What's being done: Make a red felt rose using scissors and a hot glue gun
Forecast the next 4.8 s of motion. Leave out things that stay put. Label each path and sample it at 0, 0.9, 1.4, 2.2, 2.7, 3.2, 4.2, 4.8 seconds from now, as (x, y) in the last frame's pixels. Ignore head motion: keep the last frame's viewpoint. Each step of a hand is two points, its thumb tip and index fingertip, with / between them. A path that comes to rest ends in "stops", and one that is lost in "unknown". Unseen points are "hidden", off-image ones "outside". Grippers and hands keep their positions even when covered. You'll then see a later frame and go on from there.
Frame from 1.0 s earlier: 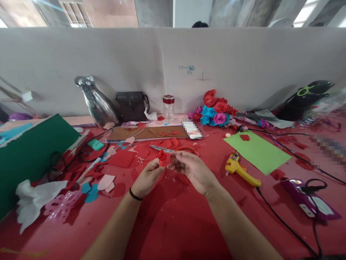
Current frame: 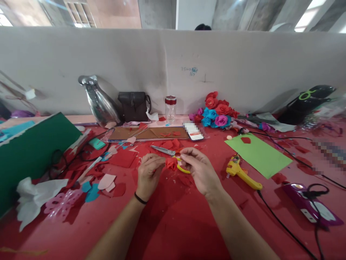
red felt rose: (170, 163) (170, 155) (171, 156) (169, 156) (169, 160) (170, 160) (171, 161) (167, 163)
right hand: (181, 155)/(182, 155) (177, 163)/(172, 163) (175, 165)/(170, 161) (175, 164)/(173, 158) (175, 165)/(174, 162) (178, 161)/(178, 164) (177, 156)/(174, 160) (176, 163)/(173, 164)

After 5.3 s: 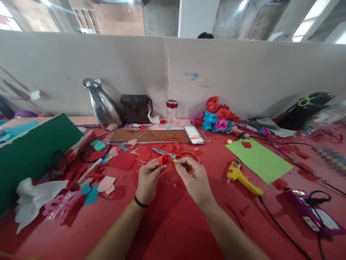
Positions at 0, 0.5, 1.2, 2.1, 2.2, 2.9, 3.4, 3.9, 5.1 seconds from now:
red felt rose: (164, 160) (171, 162) (173, 168) (165, 173) (166, 174) (169, 162) (170, 163) (171, 166) (175, 170)
left hand: (168, 165)/(168, 167) (168, 168)/(174, 168) (161, 165)/(164, 167) (159, 161)/(161, 162) (155, 157)/(158, 158) (167, 168)/(170, 165) (169, 167)/(172, 171) (171, 168)/(175, 169) (173, 170)/(175, 172)
right hand: (177, 165)/(176, 169) (170, 167)/(171, 166) (176, 165)/(170, 166) (173, 171)/(166, 177) (171, 170)/(166, 177) (176, 168)/(174, 163) (176, 165)/(173, 167) (178, 160)/(176, 165) (177, 164)/(177, 166)

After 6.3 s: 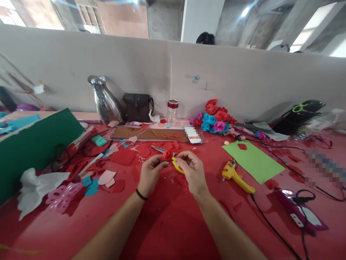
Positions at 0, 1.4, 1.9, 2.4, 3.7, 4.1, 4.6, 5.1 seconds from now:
left hand: (170, 163)/(168, 160) (169, 164)/(167, 165) (167, 162)/(166, 162) (167, 162)/(168, 161) (158, 158)/(161, 158) (157, 153)/(161, 161) (157, 156)/(159, 161) (159, 158)/(157, 165)
right hand: (177, 159)/(177, 159) (167, 166)/(165, 167) (169, 164)/(168, 160) (169, 160)/(171, 162) (167, 162)/(169, 164) (166, 165)/(166, 165) (166, 165)/(166, 162) (167, 165)/(168, 165)

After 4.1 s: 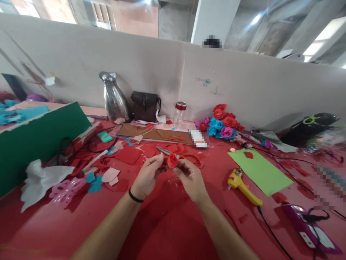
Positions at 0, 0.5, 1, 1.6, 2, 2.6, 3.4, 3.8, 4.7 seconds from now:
left hand: (165, 155)/(168, 163) (165, 158)/(166, 163) (167, 161)/(165, 167) (169, 165)/(166, 169) (164, 159)/(165, 169) (171, 164)/(170, 174) (166, 164)/(166, 172) (172, 170)/(175, 168) (176, 170)/(175, 171)
right hand: (173, 168)/(173, 167) (173, 168)/(173, 165) (174, 168)/(174, 168) (179, 167)/(175, 164) (177, 166)/(175, 165) (179, 167)/(177, 164) (177, 168)/(176, 167) (174, 168)/(175, 166) (183, 166)/(181, 165)

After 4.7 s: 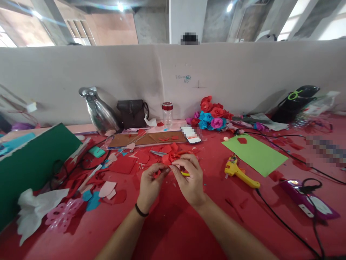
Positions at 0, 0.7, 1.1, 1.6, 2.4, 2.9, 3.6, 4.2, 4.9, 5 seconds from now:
red felt rose: (168, 159) (166, 161) (165, 162) (167, 164) (167, 166) (168, 163) (162, 155) (168, 156) (119, 147) (126, 146)
left hand: (169, 171)/(169, 172) (166, 170)/(167, 170) (169, 170)/(169, 170) (168, 169)/(169, 170) (166, 170)/(168, 172) (164, 169)/(167, 170) (166, 166)/(164, 166) (168, 165)/(168, 167) (125, 153)/(122, 158) (132, 153)/(130, 157)
right hand: (174, 166)/(171, 165) (172, 169)/(166, 168) (173, 170)/(166, 168) (172, 171)/(166, 169) (172, 179)/(164, 179) (169, 172)/(167, 172) (175, 163)/(172, 164) (173, 162)/(171, 165) (176, 154)/(175, 155) (172, 151)/(173, 152)

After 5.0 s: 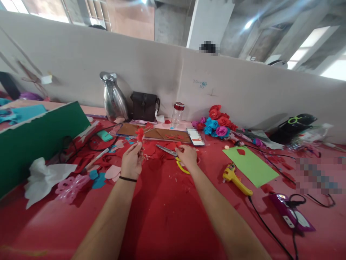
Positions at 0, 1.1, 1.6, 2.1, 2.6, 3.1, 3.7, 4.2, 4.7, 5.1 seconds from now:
red felt rose: (140, 135) (165, 152) (168, 158) (165, 160) (164, 160) (165, 161) (166, 157) (170, 155) (173, 152) (173, 149)
yellow hot glue gun: (235, 179) (231, 176) (231, 175) (186, 173) (185, 172) (187, 171) (208, 182) (216, 181) (224, 181) (224, 181)
red felt petal: (178, 146) (171, 167) (171, 167) (171, 167) (171, 167) (171, 167) (171, 167) (171, 167) (171, 167) (183, 156)
left hand: (144, 143)/(141, 146) (173, 165)/(164, 164) (169, 170)/(163, 169) (167, 171)/(163, 173) (166, 173)/(163, 173) (164, 173)/(162, 172) (165, 169)/(160, 169) (170, 166)/(165, 162) (170, 159)/(168, 160) (175, 158)/(171, 160)
right hand: (177, 149)/(177, 150) (236, 186)/(235, 175) (224, 181)/(222, 181) (183, 180)/(182, 182) (182, 178)/(178, 175) (184, 177)/(185, 181) (211, 185)/(205, 180) (202, 168)/(198, 158) (179, 160)/(177, 163) (183, 154)/(182, 157)

